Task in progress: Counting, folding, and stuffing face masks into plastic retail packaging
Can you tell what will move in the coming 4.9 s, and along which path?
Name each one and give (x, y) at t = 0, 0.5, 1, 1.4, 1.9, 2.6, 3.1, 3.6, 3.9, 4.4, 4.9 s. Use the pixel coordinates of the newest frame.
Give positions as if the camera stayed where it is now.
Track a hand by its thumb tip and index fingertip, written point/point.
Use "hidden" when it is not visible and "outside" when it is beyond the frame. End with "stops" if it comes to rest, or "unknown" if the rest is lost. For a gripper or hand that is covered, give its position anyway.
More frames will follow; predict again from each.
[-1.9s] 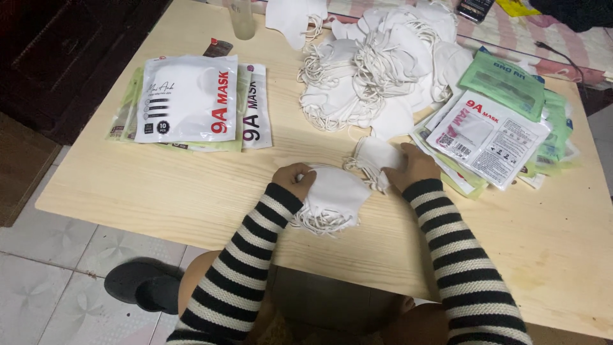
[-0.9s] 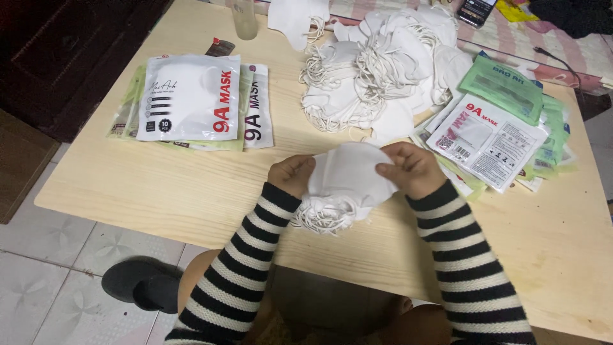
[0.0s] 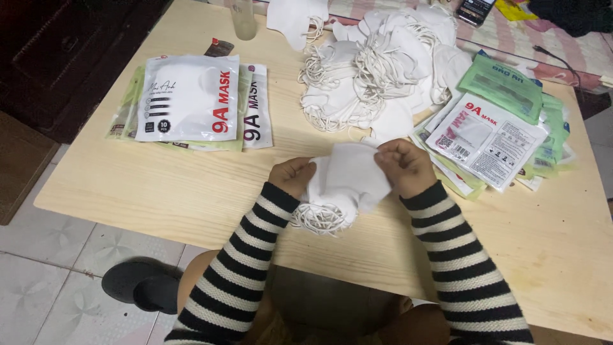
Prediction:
thick stack of white masks: (324, 203) (329, 203) (329, 204) (329, 203) (329, 204) (326, 205) (326, 204) (328, 204) (327, 203) (317, 197) (365, 146)
white face mask: (354, 175) (338, 187) (341, 185) (338, 190) (335, 190) hidden hidden hidden hidden hidden hidden
white face mask: (370, 147) (370, 147) (376, 156) (377, 159) (385, 154) (341, 189) (346, 176) (339, 189) (335, 186) (272, 137) (281, 141)
left hand: (317, 165)/(320, 162) (315, 164)/(319, 161) (311, 166)/(313, 152) (311, 177)/(323, 173) (318, 174)/(322, 173) (317, 164)/(321, 169) (308, 168)/(309, 167) (311, 172)/(315, 165) (311, 165)/(310, 162) (247, 138)/(255, 136) (248, 140)/(254, 138)
right hand: (376, 158)/(375, 152) (363, 165)/(363, 160) (386, 171)/(401, 148) (394, 158)/(401, 149) (408, 153)/(416, 136) (352, 183)/(356, 170) (371, 156)/(372, 151) (356, 172)/(354, 168) (356, 165)/(358, 163) (333, 197)/(339, 158) (378, 158)/(395, 127)

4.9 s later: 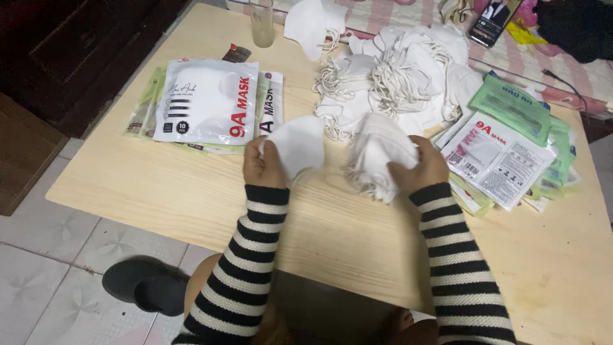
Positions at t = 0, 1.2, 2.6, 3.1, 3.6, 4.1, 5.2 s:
thick stack of white masks: (381, 156) (414, 140) stops
white face mask: (297, 146) (320, 180) hidden hidden hidden hidden hidden
white face mask: hidden (357, 184) (337, 187) (327, 184) hidden hidden hidden
white face mask: hidden hidden (392, 147) (379, 168) (340, 190) (338, 190) hidden
white face mask: hidden hidden hidden hidden (396, 148) (396, 148) (345, 191)
left hand: (264, 143)/(270, 142) (314, 163)/(320, 158) (319, 167)/(325, 163) (313, 165)/(319, 161) (321, 168)/(326, 162) stops
right hand: (388, 168)/(407, 139) (366, 171)/(370, 164) (387, 166)/(409, 148) (400, 154)/(406, 149) (349, 175)/(353, 169) (389, 157)/(403, 145) (351, 179)/(355, 173)

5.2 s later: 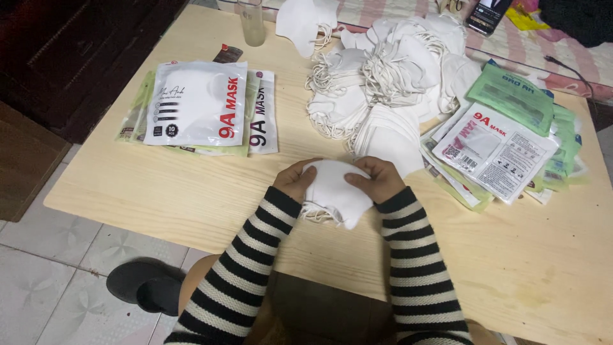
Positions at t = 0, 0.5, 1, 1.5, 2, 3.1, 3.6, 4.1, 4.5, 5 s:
white face mask: hidden (384, 142) (386, 147) (390, 154) (339, 190) (338, 193) (331, 191) hidden hidden hidden
white face mask: hidden hidden hidden hidden hidden (386, 146) (392, 151) (345, 188) (338, 190) (369, 179)
right hand: (345, 178)/(349, 170) (375, 154)/(379, 150) (384, 160)/(411, 136) (410, 147)/(419, 143) (349, 176)/(353, 171) (382, 163)/(413, 136) (414, 143)/(420, 141) (361, 169)/(366, 160) (348, 172)/(351, 165) (375, 165)/(381, 156)

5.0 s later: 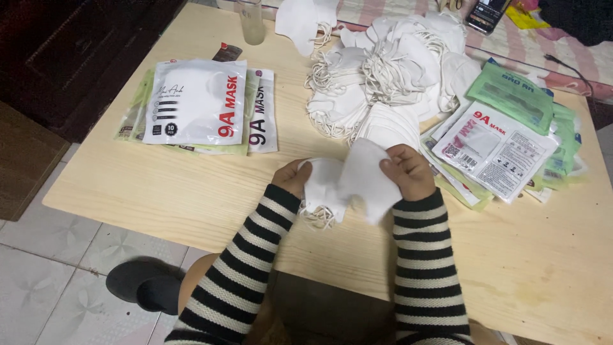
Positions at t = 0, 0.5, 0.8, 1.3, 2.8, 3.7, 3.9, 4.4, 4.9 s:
white face mask: (369, 178) (336, 194) (336, 194) (339, 194) hidden hidden hidden hidden hidden
white face mask: hidden hidden hidden (388, 144) (334, 180) (337, 185) (337, 185) (331, 184) (331, 180)
left hand: (309, 162)/(314, 161) (313, 162)/(318, 159) (323, 175)/(315, 142) (318, 176)/(330, 174) (310, 158)/(317, 164) (315, 165)/(317, 168) (317, 164)/(318, 166) (314, 165)/(314, 165) (312, 161)/(314, 156)
right hand: (375, 163)/(381, 155) (342, 180)/(347, 172) (342, 176)/(348, 170) (393, 161)/(414, 142) (357, 162)/(359, 157) (375, 156)/(377, 153) (394, 156)/(410, 142) (387, 165)/(418, 140) (410, 153)/(417, 150)

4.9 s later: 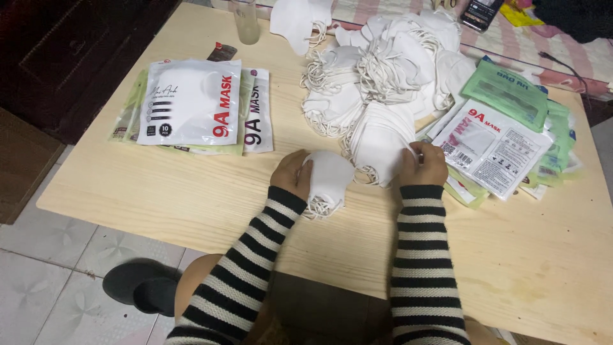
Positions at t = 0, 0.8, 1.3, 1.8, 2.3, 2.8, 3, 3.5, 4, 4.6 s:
white face mask: (383, 146) (372, 171) (336, 178) (357, 167) (332, 180) (332, 181) (332, 180) (330, 180) hidden hidden
white face mask: hidden hidden hidden hidden hidden (384, 139) (384, 139) (388, 142) (335, 177) (333, 182)
right hand: (406, 151)/(413, 147) (397, 158)/(403, 148) (360, 165)/(363, 158) (384, 153)/(388, 145) (354, 165)/(355, 160) (386, 156)/(414, 134) (384, 157)/(414, 134) (412, 141)/(418, 141) (357, 160)/(361, 158) (388, 154)/(407, 139)

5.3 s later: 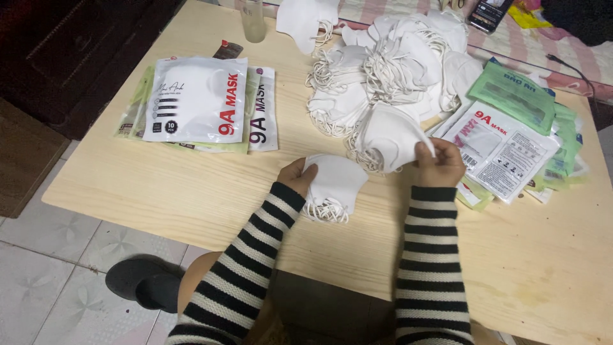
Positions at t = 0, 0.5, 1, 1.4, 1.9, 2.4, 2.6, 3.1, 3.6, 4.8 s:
white face mask: (395, 137) (347, 168) (335, 177) (356, 164) (335, 178) (334, 183) (333, 183) (334, 183) hidden hidden
white face mask: hidden hidden hidden hidden hidden (387, 136) (386, 138) (385, 140) (335, 180) (335, 180)
white face mask: hidden hidden hidden hidden hidden hidden hidden hidden (391, 131) (384, 152)
left hand: (314, 164)/(317, 160) (310, 159)/(314, 158) (304, 151)/(307, 156) (305, 159)/(310, 162) (311, 159)/(313, 162) (312, 164)/(314, 161) (311, 167)/(312, 161) (313, 173)/(320, 157) (318, 167)/(318, 164) (315, 167)/(316, 161)
right hand: (418, 143)/(428, 140) (375, 159)/(380, 147) (358, 167)/(363, 160) (380, 155)/(384, 150) (359, 164)/(362, 161) (385, 157)/(412, 136) (389, 157)/(409, 142) (407, 144)/(411, 142) (365, 159)/(365, 154) (389, 164)/(406, 147)

